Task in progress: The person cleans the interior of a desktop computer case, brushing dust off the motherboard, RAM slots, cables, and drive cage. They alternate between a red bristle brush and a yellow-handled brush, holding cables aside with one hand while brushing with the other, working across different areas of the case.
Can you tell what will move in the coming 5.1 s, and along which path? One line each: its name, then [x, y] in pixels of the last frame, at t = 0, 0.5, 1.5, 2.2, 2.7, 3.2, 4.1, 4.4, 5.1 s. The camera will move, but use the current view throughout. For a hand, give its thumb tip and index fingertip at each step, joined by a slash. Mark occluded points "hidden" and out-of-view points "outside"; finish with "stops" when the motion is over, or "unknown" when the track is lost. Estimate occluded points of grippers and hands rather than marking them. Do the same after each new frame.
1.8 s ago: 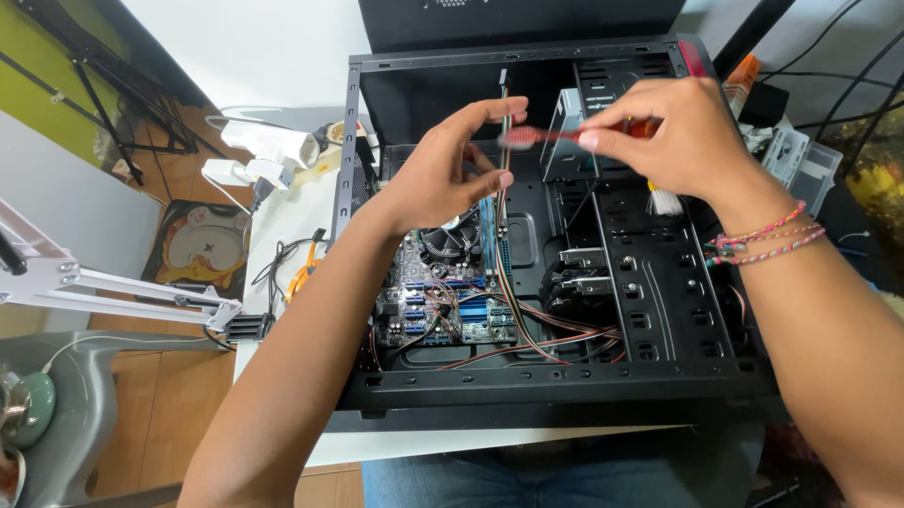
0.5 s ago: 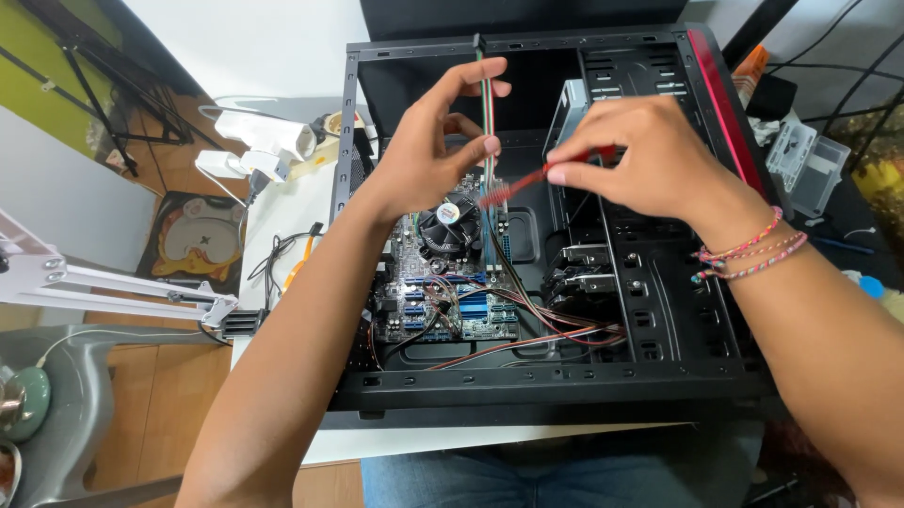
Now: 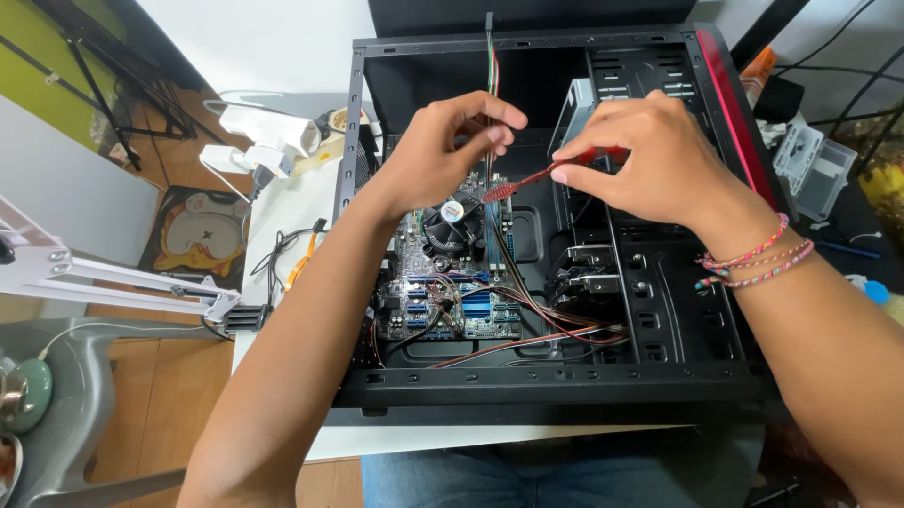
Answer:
red toothbrush: [565, 164] [571, 160] [564, 160] [562, 197] [563, 197] [556, 198] [571, 225] [570, 218] [634, 106]
left hand: [497, 134]/[518, 122] [499, 149]/[515, 122] [486, 125]/[499, 126] [480, 118]/[491, 118] [474, 123]/[491, 126] [466, 136]/[492, 130] [468, 136]/[494, 129] [468, 137]/[494, 130] [483, 132]/[504, 138]
right hand: [561, 177]/[560, 161] [570, 172]/[568, 155] [561, 171]/[561, 150] [562, 211]/[556, 194] [559, 209]/[561, 195] [552, 212]/[554, 200] [567, 242]/[574, 228] [564, 238]/[573, 224] [634, 112]/[646, 113]

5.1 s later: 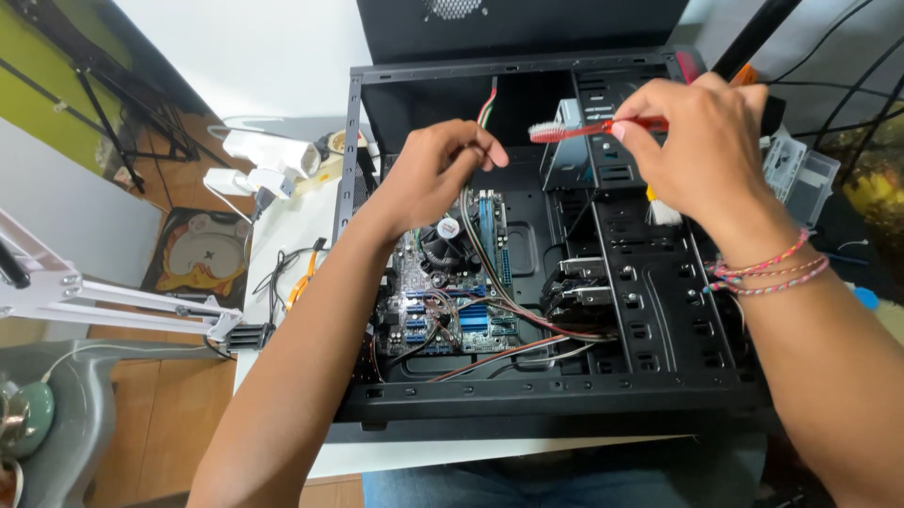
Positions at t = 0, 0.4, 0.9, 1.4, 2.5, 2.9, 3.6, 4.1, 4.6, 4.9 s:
red toothbrush: [610, 127] [632, 139] [626, 165] [630, 222] stops
yellow-handled brush: [654, 195] [654, 195] [654, 195] [654, 195] [555, 142] [551, 151] [554, 142] [555, 146] [553, 153] [554, 154]
multicolored ribbon cable: [472, 237] [500, 236] [480, 259] [470, 275] [456, 288] [454, 292] stops
left hand: [472, 152]/[493, 157] [511, 193]/[516, 107] [505, 204]/[522, 176] [532, 173]/[535, 183] [507, 186]/[511, 188] [504, 192]/[506, 192] [499, 191]/[499, 194] [500, 189]/[498, 192] [502, 191]/[497, 194] [496, 186]/[496, 191]
right hand: [616, 130]/[628, 131] [613, 160]/[615, 125] [619, 195]/[626, 167] [601, 177]/[633, 167] [556, 140]/[551, 124] [557, 153]/[544, 147] [560, 144]/[550, 134] [563, 148]/[552, 137] [556, 159]/[542, 148] [562, 157]/[551, 141]

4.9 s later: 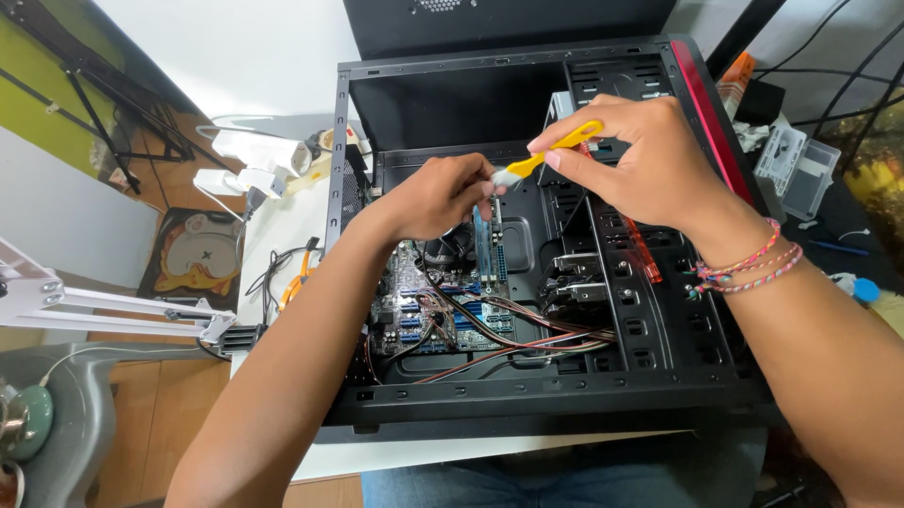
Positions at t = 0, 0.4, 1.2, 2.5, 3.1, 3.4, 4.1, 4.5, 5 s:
yellow-handled brush: [547, 154] [551, 147] [551, 152] [554, 137] [546, 144] [548, 137] [555, 137] stops
left hand: [490, 186]/[491, 190] [497, 194]/[493, 193] [497, 193]/[496, 188] [491, 175]/[501, 190] [486, 169]/[498, 192] [485, 168]/[496, 197] [487, 182]/[495, 196] stops
right hand: [555, 156]/[543, 140] [555, 149]/[545, 135] [555, 154]/[546, 136] [561, 142]/[552, 125] [553, 147]/[544, 131] [556, 137]/[549, 123] [563, 135]/[558, 123] stops

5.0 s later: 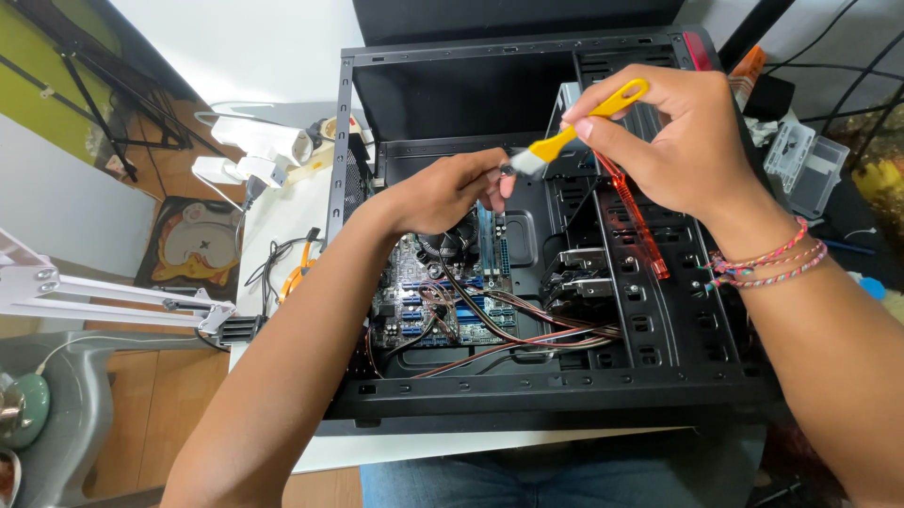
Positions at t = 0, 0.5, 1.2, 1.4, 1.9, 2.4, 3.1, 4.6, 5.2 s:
yellow-handled brush: [576, 128] [575, 127] [580, 125] [580, 129] [646, 85] [656, 154] [634, 165] [634, 165] hidden
multicolored ribbon cable: [456, 289] [456, 288] [458, 288] [457, 288] [455, 290] [460, 293] [453, 301] [428, 277] hidden
left hand: [499, 173]/[501, 192] [499, 173]/[503, 190] [502, 171]/[506, 193] [503, 172]/[507, 193] [507, 180]/[512, 200] [510, 182]/[516, 199] [511, 200]/[511, 195] [422, 275]/[432, 275] [421, 247]/[412, 240]
right hand: [584, 126]/[580, 114] [584, 124]/[583, 120] [590, 120]/[588, 115] [585, 124]/[583, 119] [641, 70]/[655, 6] [634, 135]/[648, 100] [523, 202]/[524, 176] [446, 315]/[419, 297] [445, 349]/[435, 344]

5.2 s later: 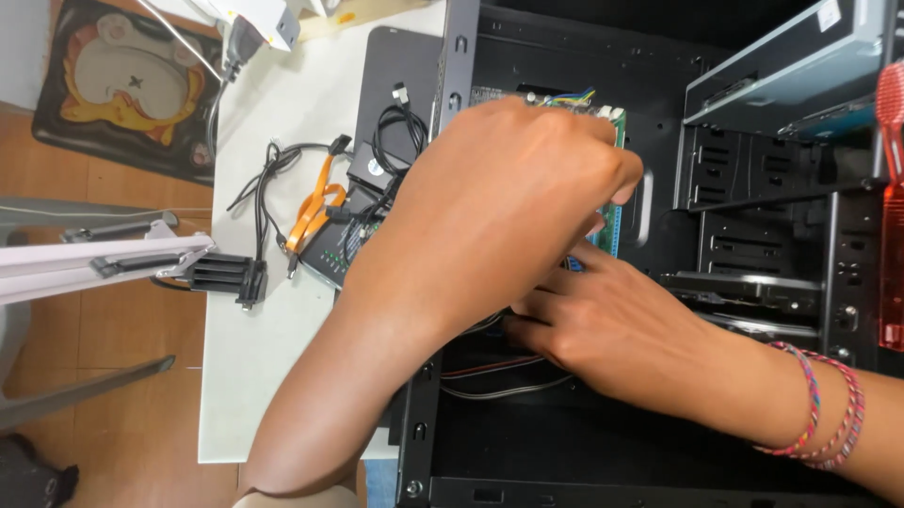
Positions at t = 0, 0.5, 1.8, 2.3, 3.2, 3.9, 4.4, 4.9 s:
multicolored ribbon cable: hidden hidden hidden hidden hidden [646, 298] [600, 242] [604, 250]
left hand: [583, 211]/[572, 194] [585, 208]/[565, 204] [596, 220]/[579, 202] [603, 222]/[577, 198] [618, 231]/[607, 200] [613, 196]/[602, 190] [614, 196]/[599, 193] [609, 197]/[593, 188]
right hand: [548, 346]/[529, 331] [547, 332]/[542, 322] [556, 334]/[546, 326] [549, 341]/[536, 332] [565, 345]/[532, 329] [649, 263]/[634, 247] [641, 286]/[637, 283] [641, 300]/[617, 294]

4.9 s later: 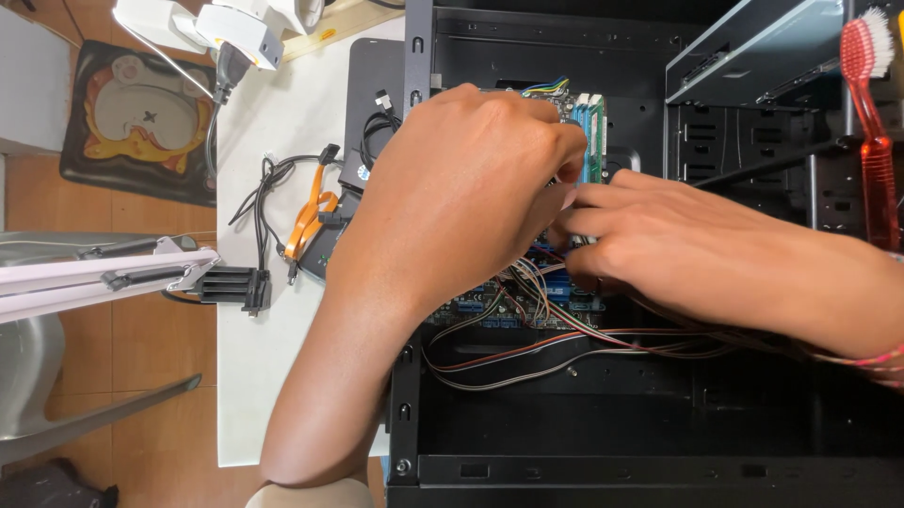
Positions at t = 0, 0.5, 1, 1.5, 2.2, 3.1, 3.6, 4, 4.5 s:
left hand: [555, 181]/[538, 173] [545, 190]/[537, 184] [505, 200]/[515, 201] [508, 200]/[509, 206] [511, 199]/[507, 212] [505, 200]/[505, 215] [506, 198]/[506, 217] [511, 199]/[508, 213] [522, 207]/[516, 201]
right hand: [608, 279]/[585, 275] [595, 301]/[582, 289] [561, 318]/[521, 299] [536, 326]/[519, 305] [539, 329]/[527, 311] [532, 333]/[525, 320] [524, 334]/[508, 319] [523, 340]/[514, 327] [517, 332]/[504, 316]

